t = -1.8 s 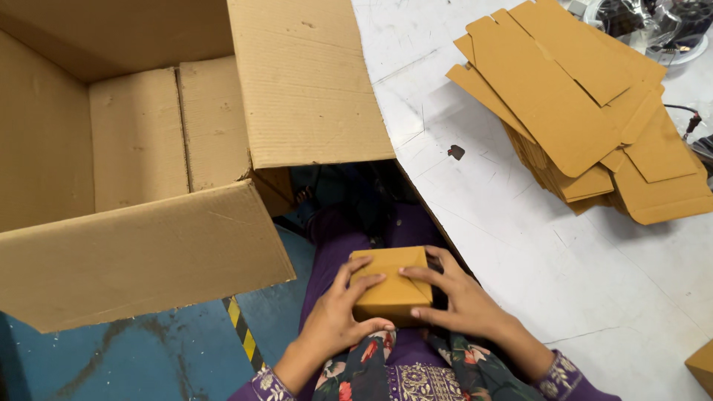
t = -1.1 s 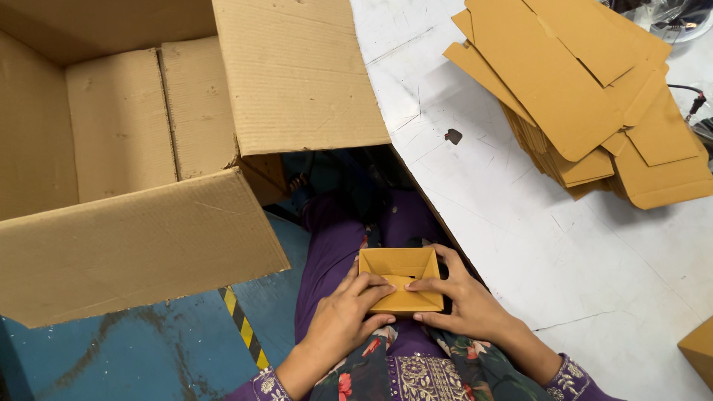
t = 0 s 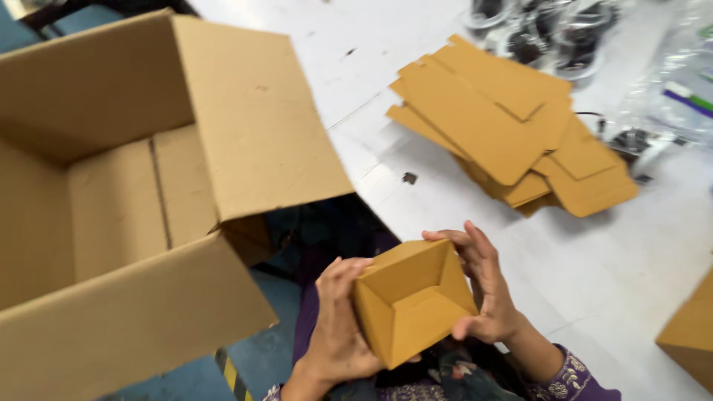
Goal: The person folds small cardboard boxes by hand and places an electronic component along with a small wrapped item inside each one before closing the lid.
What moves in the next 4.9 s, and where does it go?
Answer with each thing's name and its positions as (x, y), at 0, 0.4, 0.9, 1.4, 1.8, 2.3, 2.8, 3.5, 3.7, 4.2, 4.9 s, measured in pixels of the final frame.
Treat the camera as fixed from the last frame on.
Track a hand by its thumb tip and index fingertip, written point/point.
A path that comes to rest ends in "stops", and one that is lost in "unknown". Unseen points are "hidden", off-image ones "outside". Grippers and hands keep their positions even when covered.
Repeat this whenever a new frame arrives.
small brown cardboard box: (414, 301) (440, 244) (480, 234) (477, 245) (483, 246) (478, 239) (470, 238) (470, 232) (466, 228) (486, 240) (510, 250)
plastic-wrapped round LED light: (637, 148) (637, 148) (637, 148) (637, 148) (642, 160) outside (632, 259) (474, 234) (466, 240) (466, 246) (478, 256)
white LED driver with wires: hidden hidden hidden hidden hidden (613, 117) hidden hidden hidden (582, 333) (582, 333)
left hand: (416, 355)/(360, 265) (413, 307)/(445, 328) (482, 337)/(514, 304) (466, 285)/(427, 203) (469, 282)/(434, 202) (465, 279)/(430, 197) (459, 281)/(428, 199) (459, 286)/(432, 203) (455, 283)/(429, 202) (453, 293)/(437, 200) (384, 257)/(357, 187)
right hand: (459, 330)/(467, 220) (540, 270)/(473, 231) (526, 281)/(532, 210) (626, 204)/(634, 176) (634, 176)/(633, 147) outside (602, 323)/(657, 253) (484, 262)/(472, 223) (487, 258)/(466, 235) (466, 263)/(464, 234) (460, 277)/(483, 235)

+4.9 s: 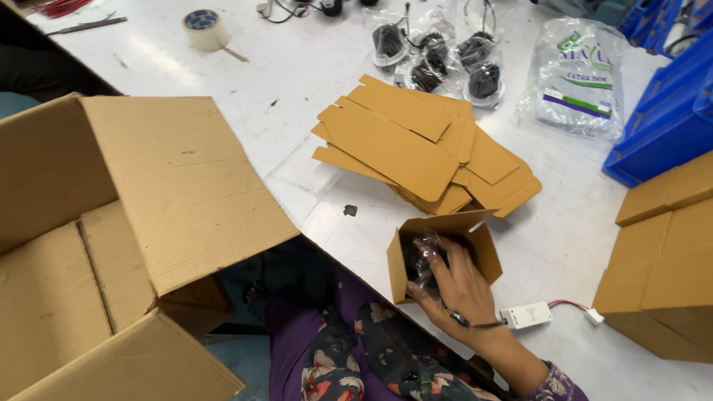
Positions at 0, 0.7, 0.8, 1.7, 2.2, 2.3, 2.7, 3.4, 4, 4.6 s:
plastic-wrapped round LED light: (423, 262) (429, 267) (430, 268) (440, 260) (420, 255) (427, 249) (429, 245) (438, 242) (449, 243) (437, 244)
white LED driver with wires: (526, 315) (526, 315) (526, 315) (526, 315) (526, 315) (526, 315) (526, 315) (506, 301) (634, 238) (581, 257)
left hand: (334, 283)/(297, 218) (346, 321)/(316, 262) (345, 321)/(317, 260) (331, 314)/(309, 252) (493, 317)/(465, 250) (466, 302)/(450, 244) (481, 316)/(475, 296) (476, 286)/(451, 259) (463, 273)/(458, 237) (484, 282)/(488, 263)
right hand: (411, 286)/(423, 242) (415, 293)/(417, 255) (415, 292)/(417, 256) (425, 280)/(433, 247) (420, 289)/(425, 243) (437, 303)/(440, 244) (436, 280)/(432, 232) (512, 331)/(516, 283) (633, 257)/(660, 229) (620, 278)/(585, 229)

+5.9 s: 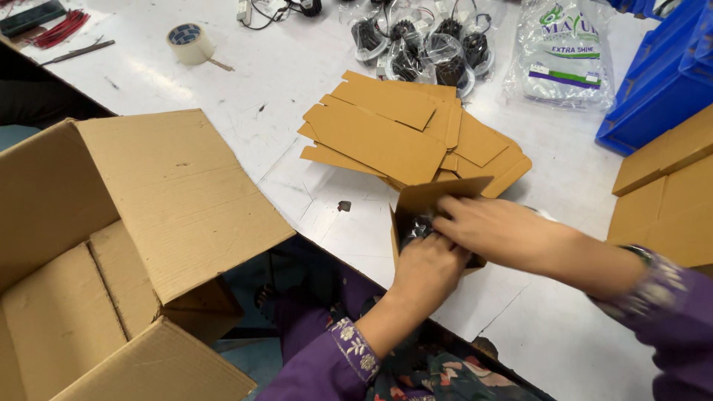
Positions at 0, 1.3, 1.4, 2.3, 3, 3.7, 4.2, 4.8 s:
small brown cardboard box: (439, 228) (445, 219) (448, 221) (451, 224) (450, 222) (456, 234) (456, 224) (453, 227)
plastic-wrapped round LED light: (422, 232) (440, 230) (444, 237) (462, 239) (438, 243) (450, 249) stops
white LED driver with wires: hidden (442, 201) (444, 205) (461, 200) (429, 217) (457, 219) (457, 219) (449, 217)
left hand: (468, 260)/(461, 251) (428, 274)/(441, 247) (427, 272)/(439, 247) (450, 253)/(441, 228) (435, 284)/(448, 257) (429, 259)/(432, 223) (429, 227)/(430, 226) (426, 259)/(410, 250)
right hand: (470, 248)/(439, 225) (448, 214)/(445, 191) (451, 216)/(447, 191) (466, 209)/(467, 190) (449, 236)/(430, 220) (480, 296)/(480, 286) (496, 256)/(479, 246) (481, 203)/(460, 189)

